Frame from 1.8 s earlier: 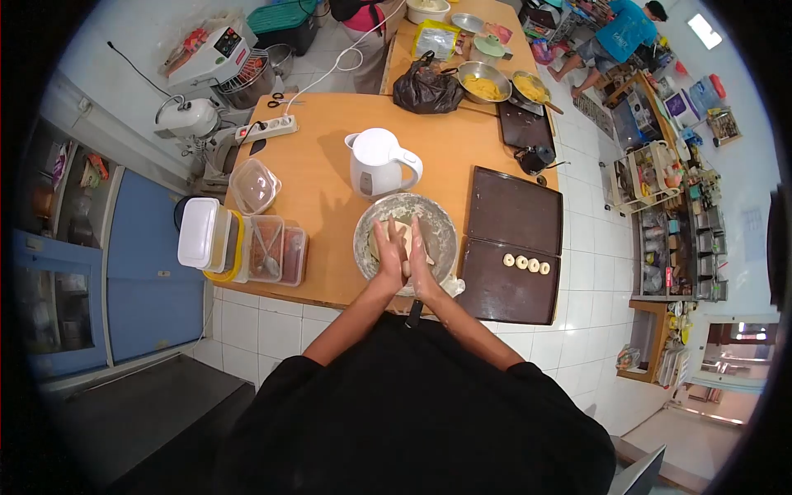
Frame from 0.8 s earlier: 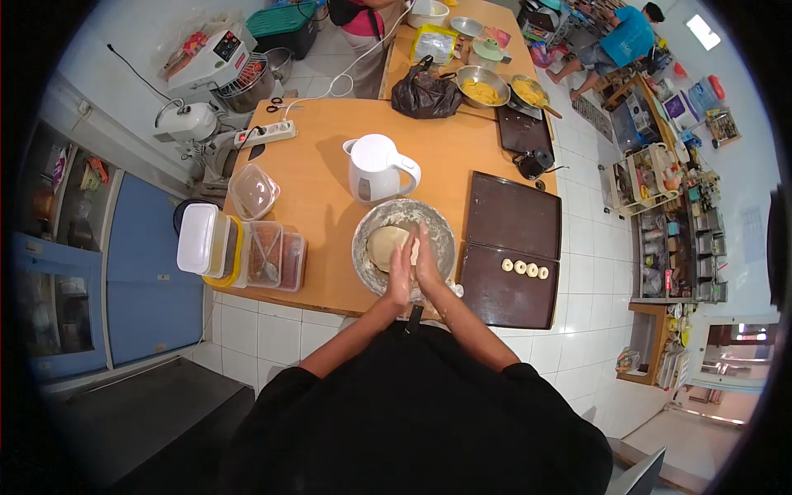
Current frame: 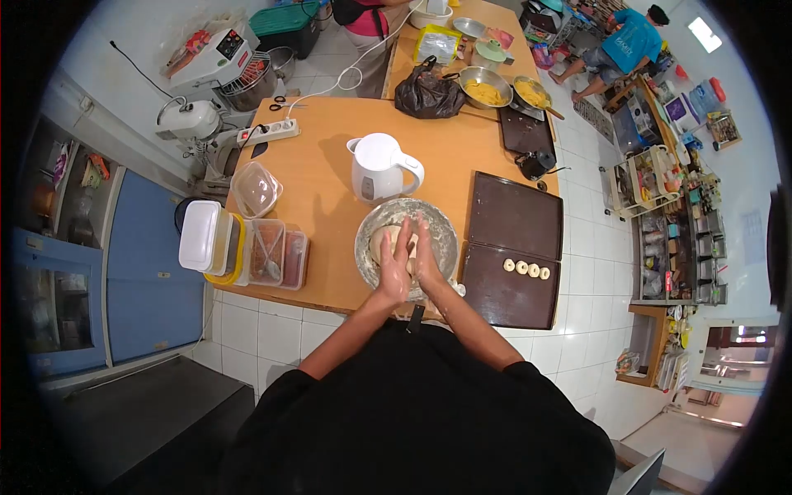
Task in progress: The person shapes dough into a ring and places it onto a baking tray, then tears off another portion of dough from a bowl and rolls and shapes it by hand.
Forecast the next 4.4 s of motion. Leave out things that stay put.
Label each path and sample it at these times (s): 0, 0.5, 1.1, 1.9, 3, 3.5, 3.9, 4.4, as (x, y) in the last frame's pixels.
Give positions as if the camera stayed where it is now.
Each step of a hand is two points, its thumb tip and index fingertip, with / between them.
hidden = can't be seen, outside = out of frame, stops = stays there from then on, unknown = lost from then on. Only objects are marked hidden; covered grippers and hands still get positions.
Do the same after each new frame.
small piece of pale dough: (412, 246) (407, 246) hidden hidden (395, 250) (393, 247) (392, 251) (389, 251)
left hand: (382, 232)/(406, 215) (383, 231)/(406, 217) (365, 212)/(397, 200) (369, 218)/(405, 204) (360, 206)/(412, 191) (358, 204)/(411, 189) (354, 206)/(406, 188) (352, 208)/(402, 192)
right hand: (422, 220)/(409, 213) (401, 230)/(404, 209) (395, 234)/(414, 198) (397, 234)/(408, 205) (393, 282)/(400, 243) unknown

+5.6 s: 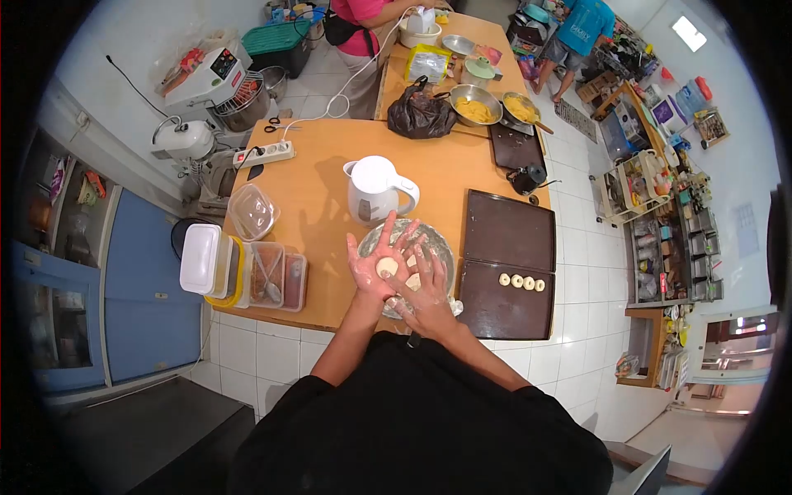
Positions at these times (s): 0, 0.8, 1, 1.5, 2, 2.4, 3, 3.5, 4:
right hand: (394, 299)/(389, 274) (403, 284)/(401, 260) (400, 283)/(396, 261) (392, 286)/(390, 262) (394, 289)/(394, 260) (396, 295)/(393, 266) (394, 288)/(393, 263) (396, 298)/(394, 270) (400, 291)/(401, 263)

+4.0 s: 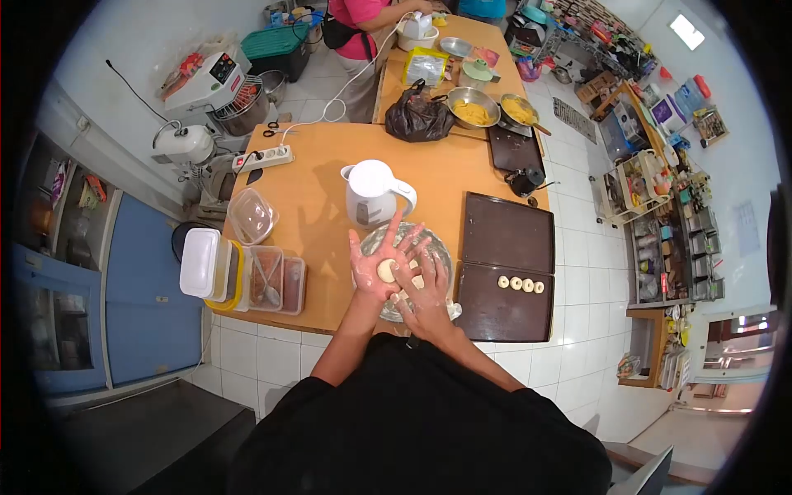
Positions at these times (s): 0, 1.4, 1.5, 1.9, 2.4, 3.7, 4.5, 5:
right hand: (396, 294)/(397, 266) (415, 272)/(394, 256) (398, 285)/(394, 263) (401, 282)/(396, 256) (388, 300)/(383, 275) (396, 287)/(398, 259) (393, 303)/(390, 280) (404, 296)/(402, 271)

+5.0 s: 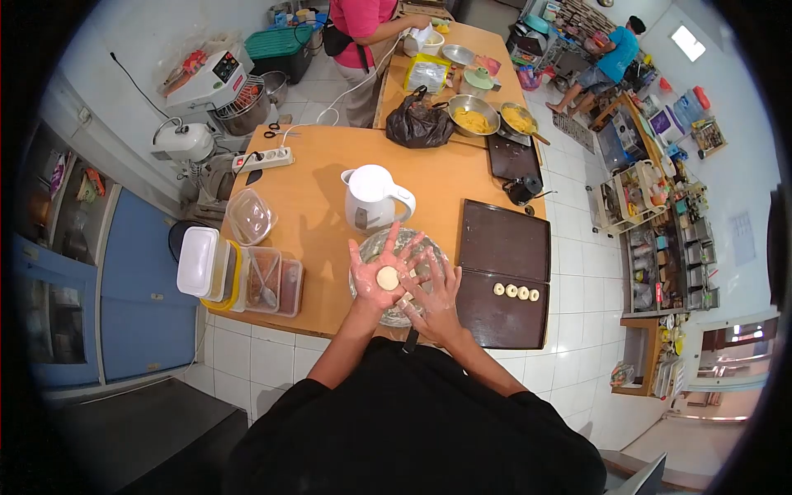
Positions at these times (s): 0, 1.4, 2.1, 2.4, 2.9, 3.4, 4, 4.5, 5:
left hand: (348, 238)/(399, 219) (347, 237)/(394, 222) (345, 241)/(393, 229) (350, 238)/(399, 228) (352, 241)/(400, 232) (355, 239)/(402, 231) (358, 234)/(413, 229) stops
right hand: (401, 301)/(400, 275) (390, 298)/(392, 277) (380, 304)/(388, 276) (395, 296)/(395, 281) (395, 297)/(395, 285) (400, 292)/(398, 281) (401, 287)/(401, 264) (404, 286)/(404, 268) (393, 291)/(399, 273)

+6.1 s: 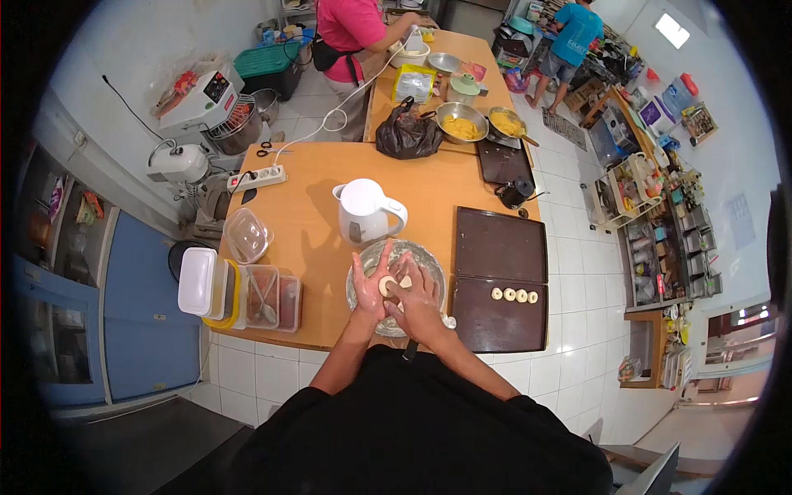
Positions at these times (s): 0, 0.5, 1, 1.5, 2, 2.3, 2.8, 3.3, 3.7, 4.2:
small piece of pale dough: (389, 286) (390, 290) (393, 291) (412, 275) (407, 282) (408, 283) (405, 274) (402, 276) (407, 280) (404, 274)
left hand: (351, 252)/(391, 239) (354, 252)/(396, 240) (357, 251)/(397, 240) (396, 266)/(410, 265) (403, 281)/(405, 276) (405, 285)/(408, 278) (398, 272)/(402, 271) stops
right hand: (391, 304)/(390, 282) (391, 306)/(392, 291) (392, 302)/(395, 287) (416, 278)/(409, 275) (417, 277)/(409, 274) (421, 274)/(403, 275) (406, 276)/(407, 267) (408, 275)/(409, 264) (413, 274)/(414, 263) (409, 275)/(415, 255)

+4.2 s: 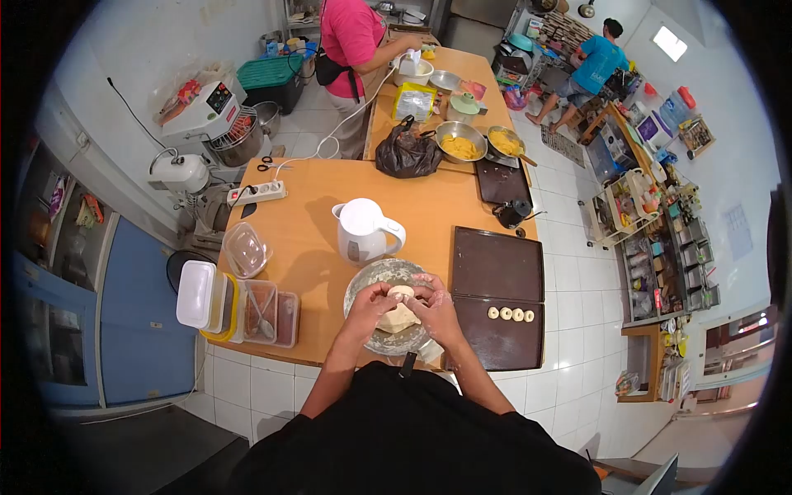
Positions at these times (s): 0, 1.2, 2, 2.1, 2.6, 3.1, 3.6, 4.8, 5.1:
left hand: (397, 294)/(396, 291) (398, 297)/(395, 278) (396, 294)/(391, 276) (397, 294)/(392, 276) (400, 295)/(395, 278) (400, 296)/(394, 275) (399, 298)/(396, 276) (398, 290)/(391, 270) (397, 295)/(392, 268)

